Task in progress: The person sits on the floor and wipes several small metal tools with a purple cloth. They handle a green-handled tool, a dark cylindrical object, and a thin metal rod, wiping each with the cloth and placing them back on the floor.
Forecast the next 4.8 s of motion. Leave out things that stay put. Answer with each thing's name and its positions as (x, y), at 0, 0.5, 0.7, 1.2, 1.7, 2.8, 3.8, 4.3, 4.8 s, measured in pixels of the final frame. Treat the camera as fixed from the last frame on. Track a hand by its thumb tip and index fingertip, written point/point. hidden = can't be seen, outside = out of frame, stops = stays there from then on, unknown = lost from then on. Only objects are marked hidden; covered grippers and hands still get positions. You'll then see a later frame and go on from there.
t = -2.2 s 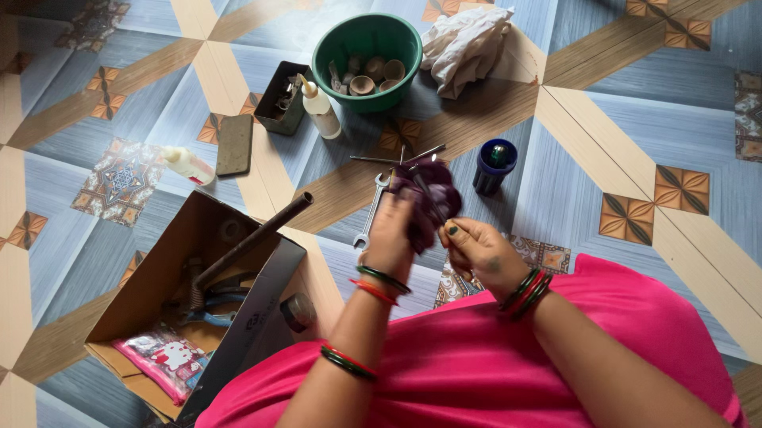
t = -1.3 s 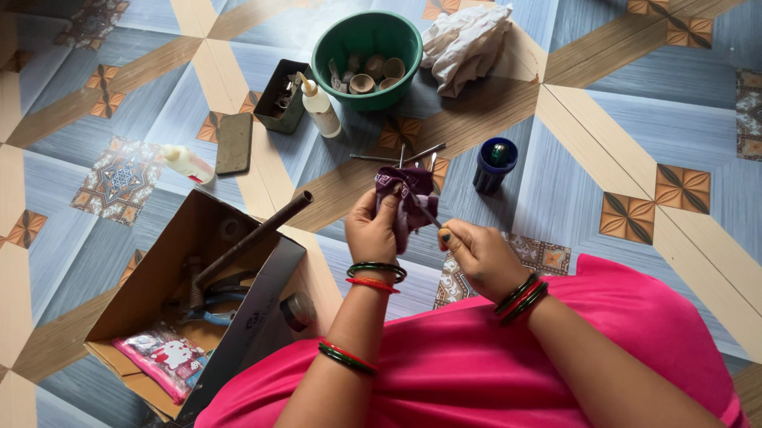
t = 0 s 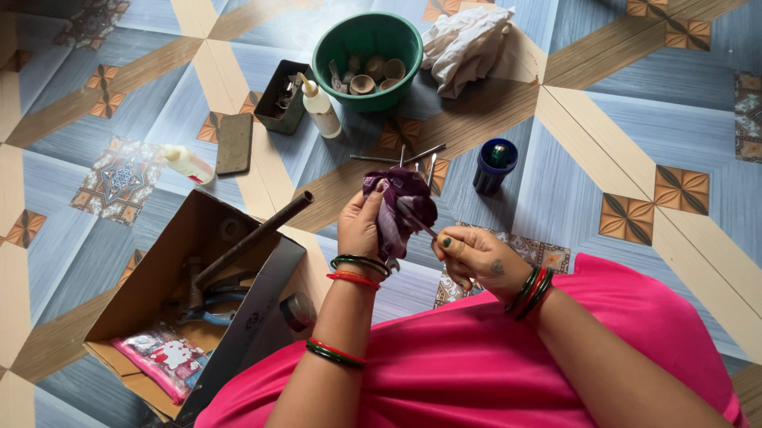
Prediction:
purple cloth: (402, 204) (396, 203) (431, 205) (418, 200) (403, 200) (436, 206) (427, 238) (380, 187) (416, 209)
thin metal rod tool: (426, 228) (416, 222) (444, 218) (425, 236) (414, 235) hidden (462, 207) (455, 176) (425, 228)
left hand: (377, 190)/(387, 185) (370, 180)/(381, 177) (403, 195)/(417, 185) (405, 201)/(410, 185) (380, 198)/(378, 189) (425, 217)/(421, 196) (427, 224)/(433, 213) (358, 181)/(366, 167) (405, 206)/(412, 197)
right hand: (441, 238)/(444, 260) (440, 239)/(440, 260) (451, 223)/(447, 242) (435, 241)/(435, 260) (428, 245)/(430, 267) (458, 216)/(451, 221) (487, 192)/(475, 194) (509, 183)/(499, 178) (434, 236)/(431, 228)

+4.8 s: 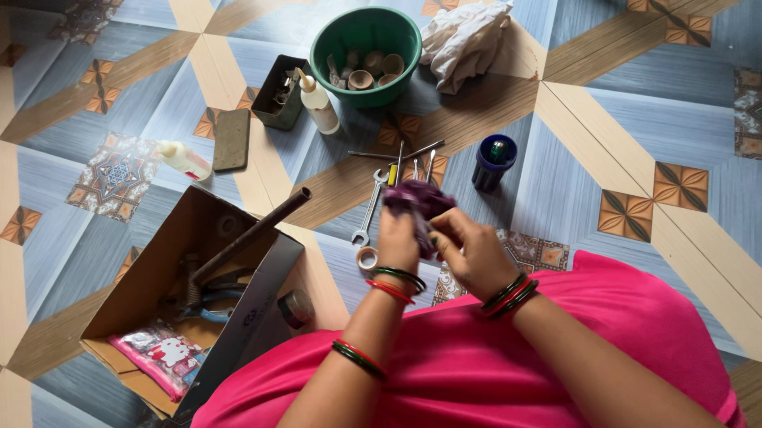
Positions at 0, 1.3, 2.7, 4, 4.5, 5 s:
purple cloth: (418, 207) (391, 192) (461, 224) (419, 202) (381, 199) (418, 198)
thin metal rod tool: (426, 226) (413, 229) (412, 215) (395, 214) (412, 184) (403, 187)
left hand: (407, 204)/(414, 195) (373, 186)/(382, 175) (451, 225)/(446, 205) (389, 198)/(401, 190) (356, 192)/(363, 186) (382, 185)/(404, 179)
right hand: (435, 234)/(433, 227) (432, 242)/(424, 241) (454, 230)/(446, 231) (419, 238)/(418, 231) (450, 198)/(445, 197) (430, 209)/(429, 202)

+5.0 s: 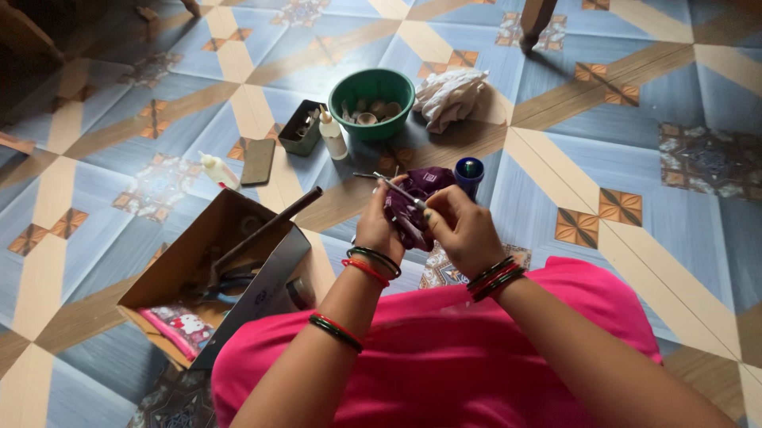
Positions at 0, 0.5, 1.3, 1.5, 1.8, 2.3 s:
purple cloth: (417, 202) (426, 231) (425, 229) (437, 242) (435, 249) (449, 227)
thin metal rod tool: (402, 191) (397, 210) (403, 213) (403, 214) (398, 209) (370, 226)
left hand: (381, 188)/(403, 184) (400, 211)/(416, 212) (408, 215)/(413, 213) (410, 213)/(415, 212) (405, 211)/(412, 212) (359, 216)/(381, 214)
right hand: (428, 213)/(428, 206) (431, 235)/(433, 192) (424, 254)/(426, 212) (425, 252)/(424, 232) (435, 237)/(422, 236) (455, 219)/(451, 208)

